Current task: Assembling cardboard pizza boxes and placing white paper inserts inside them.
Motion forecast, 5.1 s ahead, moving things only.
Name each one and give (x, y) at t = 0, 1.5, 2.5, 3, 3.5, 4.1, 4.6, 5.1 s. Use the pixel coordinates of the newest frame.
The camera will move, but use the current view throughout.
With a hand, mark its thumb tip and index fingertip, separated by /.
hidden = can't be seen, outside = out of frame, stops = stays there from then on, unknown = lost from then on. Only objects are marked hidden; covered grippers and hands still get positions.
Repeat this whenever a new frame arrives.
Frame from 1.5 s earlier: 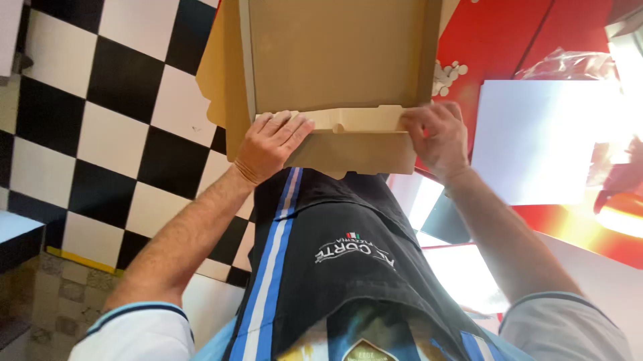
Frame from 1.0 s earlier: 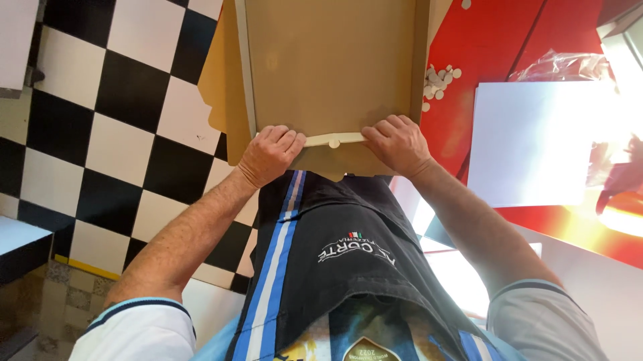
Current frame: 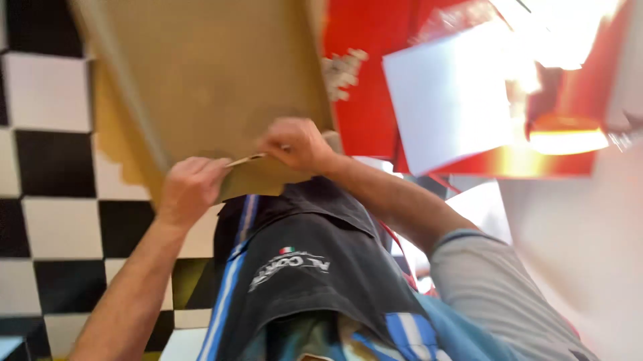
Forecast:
cardboard pizza box: (211, 75) (198, 50) (177, 31) (192, 29) (196, 58) (195, 78) (213, 69) (217, 72)
white paper insert: (450, 98) (448, 86) (139, 77) (150, 88) (150, 88) (218, 112) (182, 105) (135, 120)
left hand: (229, 171)/(228, 165) (263, 165)/(258, 148) (166, 119)/(147, 105) (93, 41)/(51, 20) (89, 30)/(60, 28) (63, 36)/outside (53, 23)/(86, 24) (130, 87)/(94, 46)
right hand: (266, 151)/(268, 146) (414, 60)/(415, 64) (247, 85)/(251, 78) outside outside outside outside (284, 26)/(273, 6)

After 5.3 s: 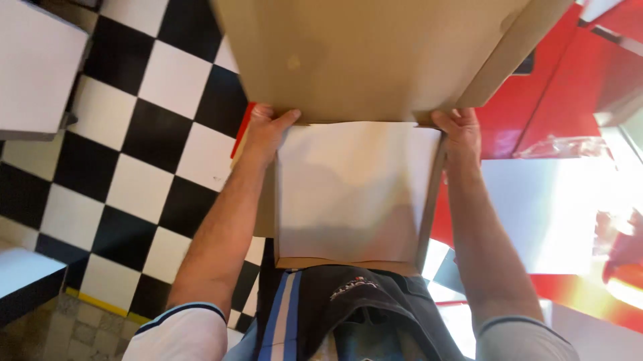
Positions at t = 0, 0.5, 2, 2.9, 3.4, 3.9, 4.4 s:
cardboard pizza box: (362, 125) (371, 219) (379, 165) (388, 160) outside outside outside
cardboard pizza box: hidden (371, 65) (371, 65) (371, 65) (371, 65) (347, 101) (356, 100)
left hand: (297, 115)/(295, 94) (288, 113)/(297, 105) (306, 245)/(301, 177) (299, 212)/(292, 186) (312, 224)/(318, 218) (274, 143)/(247, 121) (271, 127)/(260, 122)
right hand: (436, 114)/(447, 89) (449, 130)/(439, 120) (417, 263)/(442, 194) (444, 210)/(440, 190) outside (429, 166)/(444, 152) (424, 155)/(431, 153)

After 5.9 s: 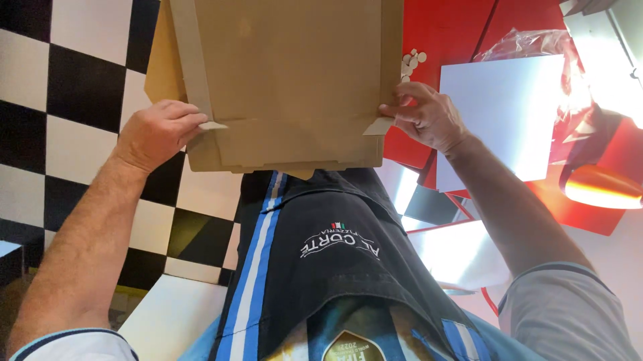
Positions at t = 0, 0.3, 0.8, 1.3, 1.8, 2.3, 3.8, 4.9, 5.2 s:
cardboard pizza box: (291, 70) (283, 66) (281, 57) (288, 42) (297, 41) (303, 39) (322, 26) outside outside
white paper insert: (500, 122) (500, 122) (500, 122) (500, 122) (500, 122) (500, 122) (500, 122) (486, 131) (451, 75)
left hand: (194, 131)/(203, 117) (221, 125)/(222, 116) (234, 132)/(232, 113) (241, 118)/(236, 103) (256, 104)/(251, 82) (266, 125)/(274, 110) (296, 155)/(286, 144) (363, 137)/(364, 127) (389, 71)/(394, 65)
right hand: (390, 123)/(379, 112) (380, 113)/(365, 99) (384, 111)/(363, 101) (377, 118)/(366, 95) (383, 98)/(387, 102) (355, 115)/(367, 92) (441, 84)/(435, 85) (456, 89)/(453, 91) (384, 122)/(388, 116)

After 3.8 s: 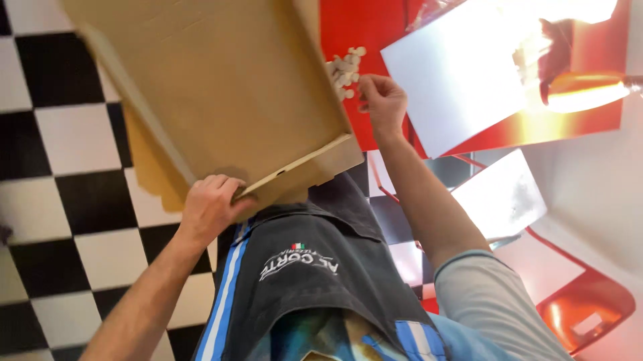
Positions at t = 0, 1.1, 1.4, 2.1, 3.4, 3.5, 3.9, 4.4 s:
cardboard pizza box: (221, 85) (160, 81) (158, 86) (176, 45) (194, 97) (204, 101) (210, 111) (211, 111)
white paper insert: (457, 75) (434, 100) (349, 78) (226, 108) (242, 178) (242, 178) (251, 183) (254, 185)
left hand: (251, 200)/(239, 194) (290, 167)/(285, 159) (285, 102)/(294, 92) (192, 144)/(191, 143) (104, 89)/(60, 82) (89, 75)/(50, 73) (97, 84)/(81, 73) (116, 98)/(111, 106)
right hand: (360, 82)/(357, 84) (383, 77)/(384, 79) (303, 147)/(300, 142) (256, 183)/(250, 171) (251, 6)/outside (253, 7)/outside (261, 14)/outside (261, 23)/(260, 19)

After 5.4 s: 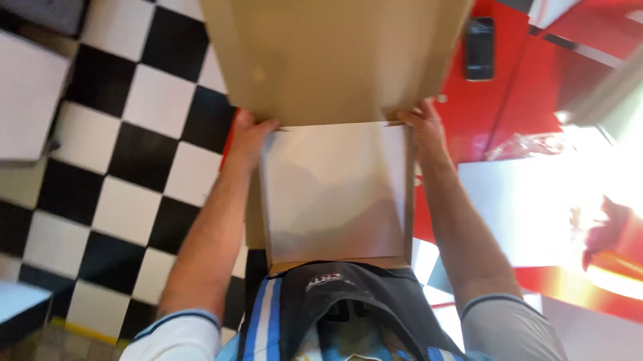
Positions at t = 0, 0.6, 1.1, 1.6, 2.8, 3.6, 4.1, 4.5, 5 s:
cardboard pizza box: (337, 125) (353, 204) (347, 180) (362, 213) (377, 153) outside outside stops
cardboard pizza box: hidden (349, 51) (349, 51) (349, 51) (349, 51) (349, 51) (292, 78) (331, 102) (346, 116)
left hand: (277, 119)/(270, 90) (272, 118)/(287, 112) (253, 136)/(257, 109) (253, 221)/(249, 194) (307, 199)/(302, 180) (316, 205)/(319, 189) (240, 176)/(216, 165) (254, 160)/(234, 148) (258, 180)/(263, 157)
right hand: (402, 114)/(406, 96) (417, 128)/(418, 112) (447, 159)/(455, 120) (442, 252)/(464, 216) (423, 220)/(429, 197) outside (440, 196)/(462, 181) (388, 185)/(400, 169) (420, 185)/(417, 166)

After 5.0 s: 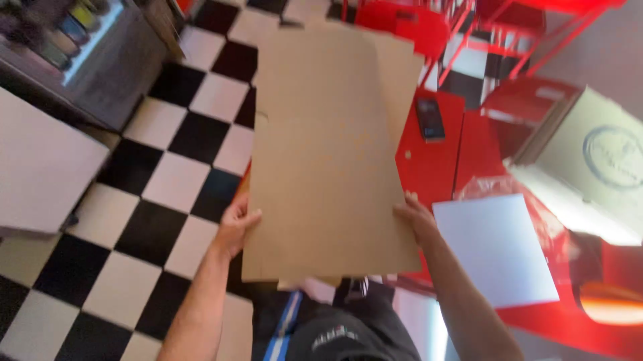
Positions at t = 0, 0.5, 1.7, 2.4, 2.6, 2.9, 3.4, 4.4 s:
cardboard pizza box: (327, 155) (326, 173) (321, 170) (322, 167) (321, 166) (325, 165) (324, 170) (319, 171)
left hand: (260, 214)/(263, 196) (277, 226)/(266, 200) (281, 299)/(283, 248) (284, 253)/(279, 246) (287, 256)/(285, 237) (284, 252)/(277, 232) (300, 265)/(305, 257) (312, 276)/(314, 254)
right hand: (396, 206)/(392, 194) (385, 228)/(384, 214) (392, 265)/(373, 249) (385, 255)/(384, 252) (388, 249)/(385, 250) (380, 247)/(398, 255) (373, 250)/(376, 245) (356, 265)/(367, 259)

